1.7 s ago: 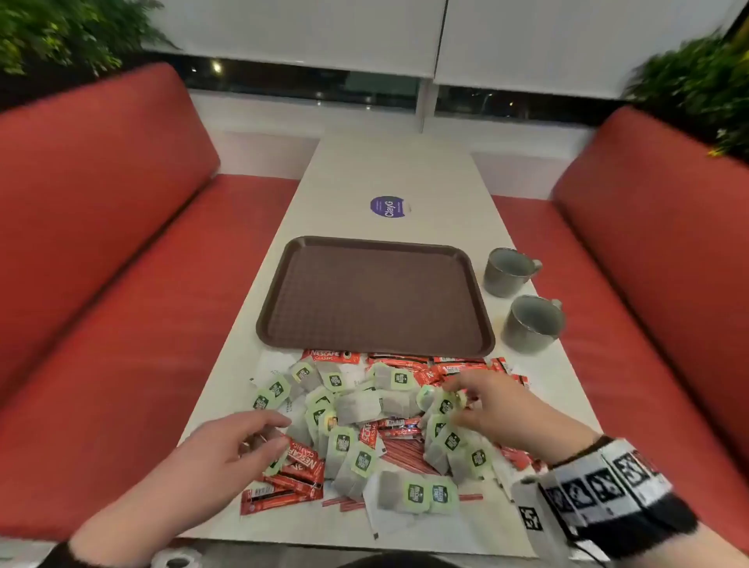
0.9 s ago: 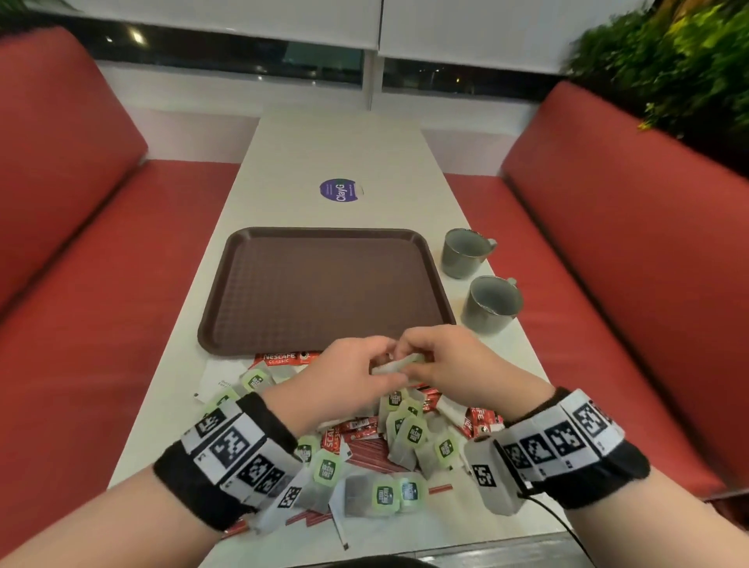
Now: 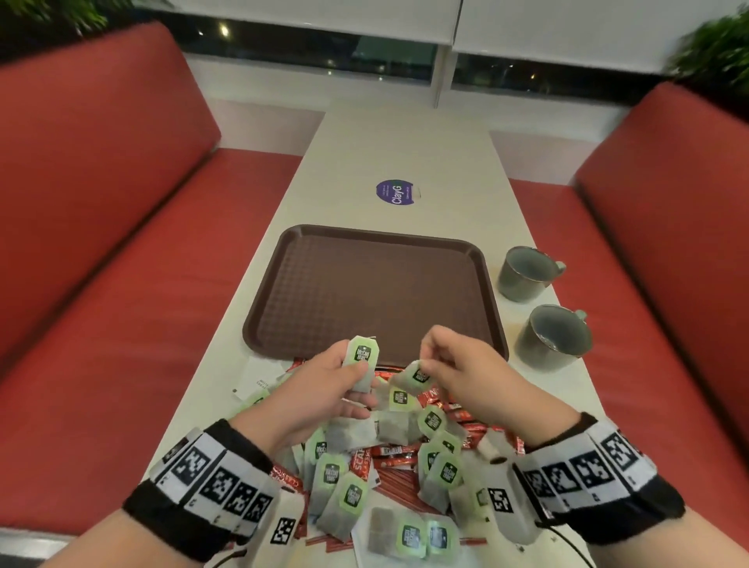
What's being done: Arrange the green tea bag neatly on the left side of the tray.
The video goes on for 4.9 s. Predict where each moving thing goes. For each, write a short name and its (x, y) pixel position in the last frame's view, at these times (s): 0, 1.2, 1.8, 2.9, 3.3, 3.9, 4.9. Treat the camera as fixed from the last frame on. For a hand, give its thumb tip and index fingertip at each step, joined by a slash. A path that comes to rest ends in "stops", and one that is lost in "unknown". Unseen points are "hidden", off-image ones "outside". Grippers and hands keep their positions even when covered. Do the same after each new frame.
green tea bag: (362, 361) (226, 300) (241, 282) (301, 233) (292, 233) stops
green tea bag: (413, 377) (304, 230) (292, 226) (298, 226) stops
green tea bag: (275, 397) (275, 397) (275, 397) (275, 397) (275, 397) (275, 397) (278, 308)
green tea bag: (246, 413) (246, 413) (246, 413) (246, 413) (246, 413) (238, 420) (254, 346)
left hand: (367, 360)/(378, 349) (233, 307)/(234, 288) (242, 284)/(249, 275) (173, 366)/(176, 362) (191, 354)/(199, 350) (236, 433)/(248, 395) (253, 352)/(251, 331)
right hand: (420, 362)/(426, 366) (309, 219)/(312, 220) (291, 212)/(286, 211) (311, 227)/(313, 227) (304, 211)/(300, 213) (269, 412)/(286, 396) (286, 316)/(287, 322)

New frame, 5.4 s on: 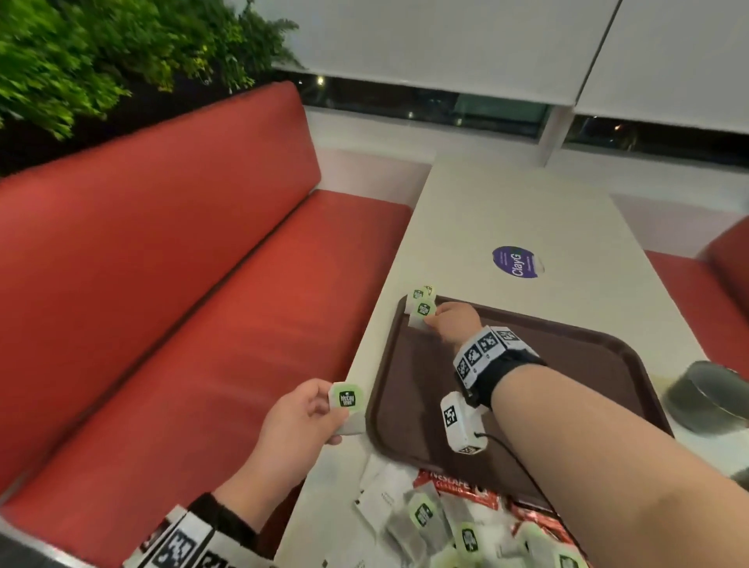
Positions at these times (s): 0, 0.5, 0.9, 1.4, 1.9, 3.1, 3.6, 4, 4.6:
green tea bag: (421, 313) (415, 303) (410, 310) (407, 305) hidden hidden hidden hidden hidden
green tea bag: (346, 406) (328, 394) (342, 378) (384, 348) (410, 314) stops
green tea bag: (467, 538) (467, 538) (467, 538) (467, 538) (467, 538) (467, 538) (467, 538) (464, 533) (468, 510)
green tea bag: (417, 521) (417, 521) (417, 521) (417, 521) (417, 521) (417, 521) (426, 513) (423, 506) (412, 487)
left hand: (342, 410)/(346, 400) (325, 400)/(327, 393) (339, 383)/(340, 375) (382, 350)/(379, 340) (337, 380)/(335, 366) (350, 403)/(350, 398) (425, 517)/(425, 488) (419, 520)/(425, 486) (421, 478)/(422, 488)
right hand: (427, 319)/(424, 326) (424, 304)/(433, 300) (431, 296)/(433, 289) (388, 353)/(395, 349) (413, 312)/(417, 311) (431, 302)/(433, 304) (488, 548)/(486, 529) (456, 548)/(459, 500) (479, 521)/(486, 528)

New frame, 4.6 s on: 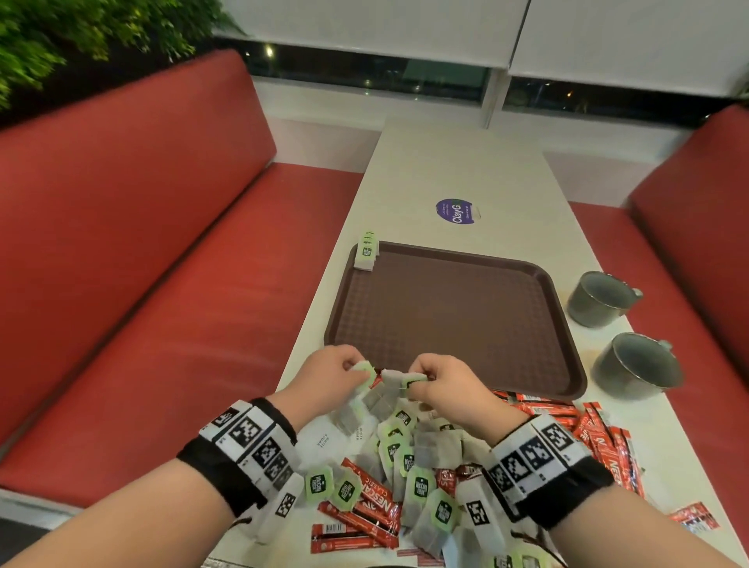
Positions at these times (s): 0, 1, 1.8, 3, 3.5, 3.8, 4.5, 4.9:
green tea bag: (401, 381) (374, 267) (362, 260) hidden hidden hidden hidden hidden
green tea bag: (362, 377) (330, 326) (322, 299) (362, 267) stops
green tea bag: hidden (380, 402) (380, 402) (380, 402) (380, 402) (385, 397) (382, 357) (372, 323)
left hand: (367, 369)/(368, 373) (328, 317)/(336, 310) (324, 300)/(328, 290) (295, 311)/(293, 306) (353, 393)/(356, 381) (379, 395)/(379, 370) (382, 380)/(381, 372) (375, 346)/(382, 334)
right hand: (411, 389)/(414, 390) (378, 272)/(383, 272) (372, 252)/(375, 250) (374, 270)/(371, 265) (388, 382)/(393, 381) (380, 402)/(389, 400) (387, 363)/(395, 359) (377, 332)/(381, 333)

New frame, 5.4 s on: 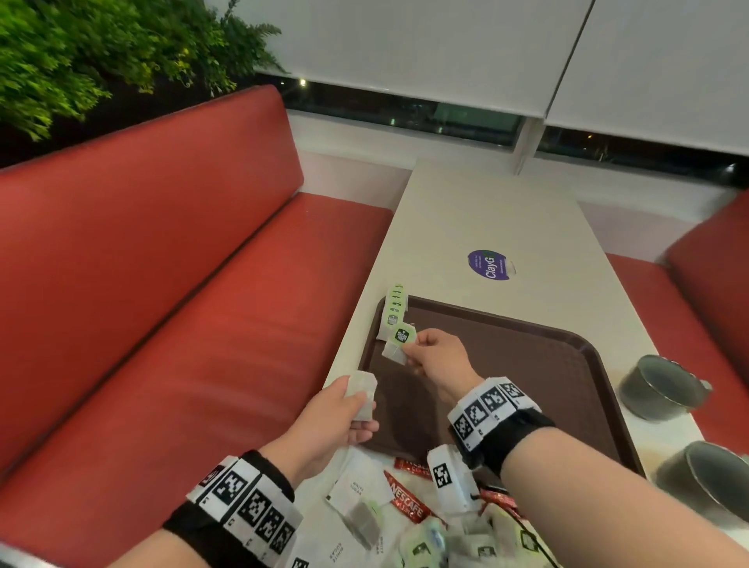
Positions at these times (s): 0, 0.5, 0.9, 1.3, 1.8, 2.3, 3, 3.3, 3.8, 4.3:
green tea bag: (399, 342) (387, 337) (384, 334) (384, 334) hidden hidden hidden hidden hidden hidden
green tea bag: (362, 394) (348, 390) (348, 372) (393, 361) (384, 345) stops
green tea bag: (364, 521) (364, 521) (364, 521) (364, 521) (364, 521) (364, 521) (377, 515) (369, 521) (366, 515) (382, 508)
left hand: (362, 390)/(372, 382) (347, 387)/(359, 381) (349, 379)/(356, 373) (393, 389)/(398, 351) (342, 407)/(346, 396) (337, 417)/(340, 407) (373, 528)/(383, 480) (370, 515)/(365, 518) (378, 524)/(383, 488) (395, 505)/(388, 502)
right hand: (403, 347)/(409, 350) (393, 342)/(398, 336) (374, 337)/(373, 360) (393, 372)/(397, 376) (394, 358)/(394, 354) (383, 335)/(396, 329) outside/(448, 537) outside/(420, 563) outside outside

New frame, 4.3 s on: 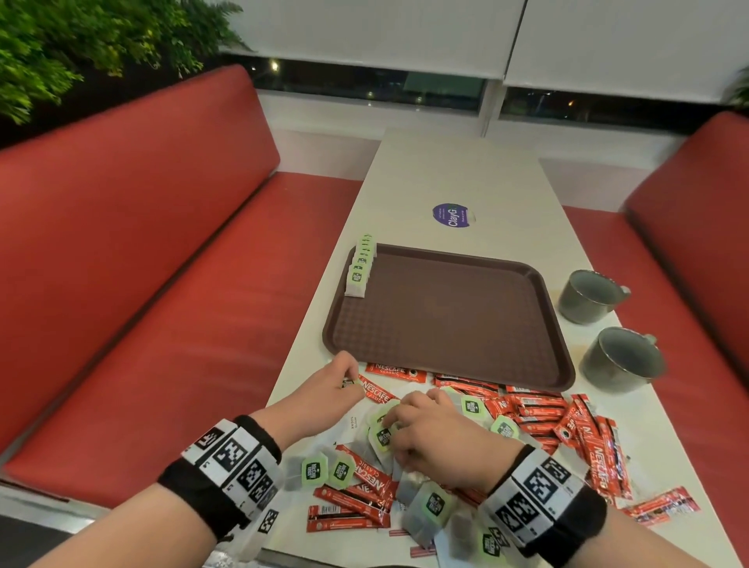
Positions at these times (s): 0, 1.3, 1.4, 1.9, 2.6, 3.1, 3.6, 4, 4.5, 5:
green tea bag: (383, 434) (382, 332) (373, 307) (354, 290) (346, 278) hidden hidden hidden hidden hidden
green tea bag: (349, 382) (331, 366) (321, 364) (305, 352) (319, 314) (352, 294) stops
green tea bag: hidden hidden hidden hidden hidden hidden (376, 450) (376, 450) (370, 448) (375, 375)
green tea bag: (305, 471) (305, 471) (305, 471) (305, 471) (305, 471) (305, 471) (305, 471) (305, 471) (314, 470) (298, 444)
left hand: (360, 383)/(354, 380) (344, 384)/(333, 366) (334, 380)/(324, 363) (312, 357)/(312, 343) (323, 325)/(310, 297) (312, 332)/(307, 315) (286, 351)/(283, 339) (312, 436)/(321, 416) (306, 466)/(326, 439) (299, 437)/(298, 437)
right hand: (400, 458)/(403, 460) (381, 343)/(386, 338) (374, 313)/(373, 310) (357, 294)/(357, 291) (318, 314)/(324, 317) (358, 299)/(361, 295) (355, 300)/(359, 299) (359, 385)/(362, 379) (376, 440)/(380, 441) (376, 373)/(393, 377)

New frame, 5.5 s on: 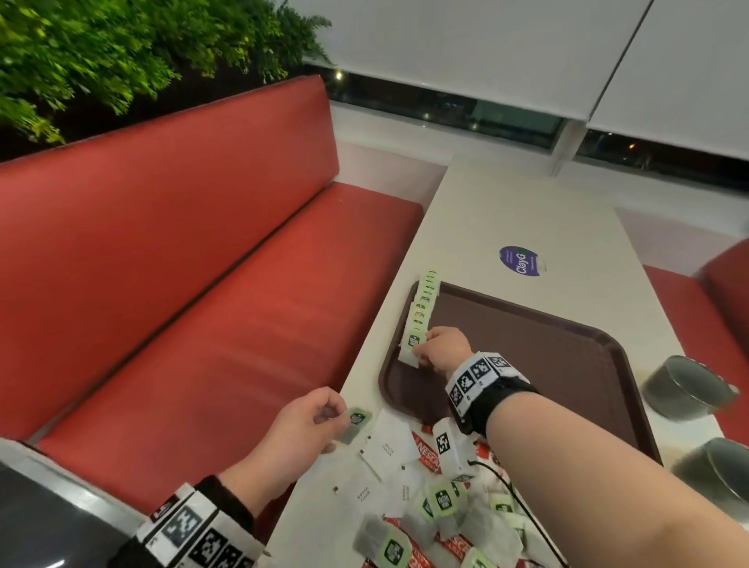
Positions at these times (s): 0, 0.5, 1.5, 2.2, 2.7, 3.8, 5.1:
green tea bag: (353, 423) (369, 389) (404, 351) (406, 357) (406, 357) (406, 357) hidden
green tea bag: (445, 505) (445, 505) (445, 505) (445, 505) (445, 500) (443, 423) (407, 356)
green tea bag: (384, 545) (384, 545) (384, 545) (384, 545) (388, 545) (358, 443) (388, 380)
left hand: (348, 418)/(345, 422) (361, 393)/(360, 391) (354, 378)/(353, 367) (350, 418)/(346, 409) (385, 537)/(410, 510) (354, 441)/(352, 444) (380, 379)/(377, 379)
right hand: (418, 355)/(420, 351) (419, 332)/(430, 322) (416, 349)/(418, 349) (438, 356)/(439, 354) (448, 514)/(441, 468) (454, 422)/(453, 416) (407, 387)/(402, 378)

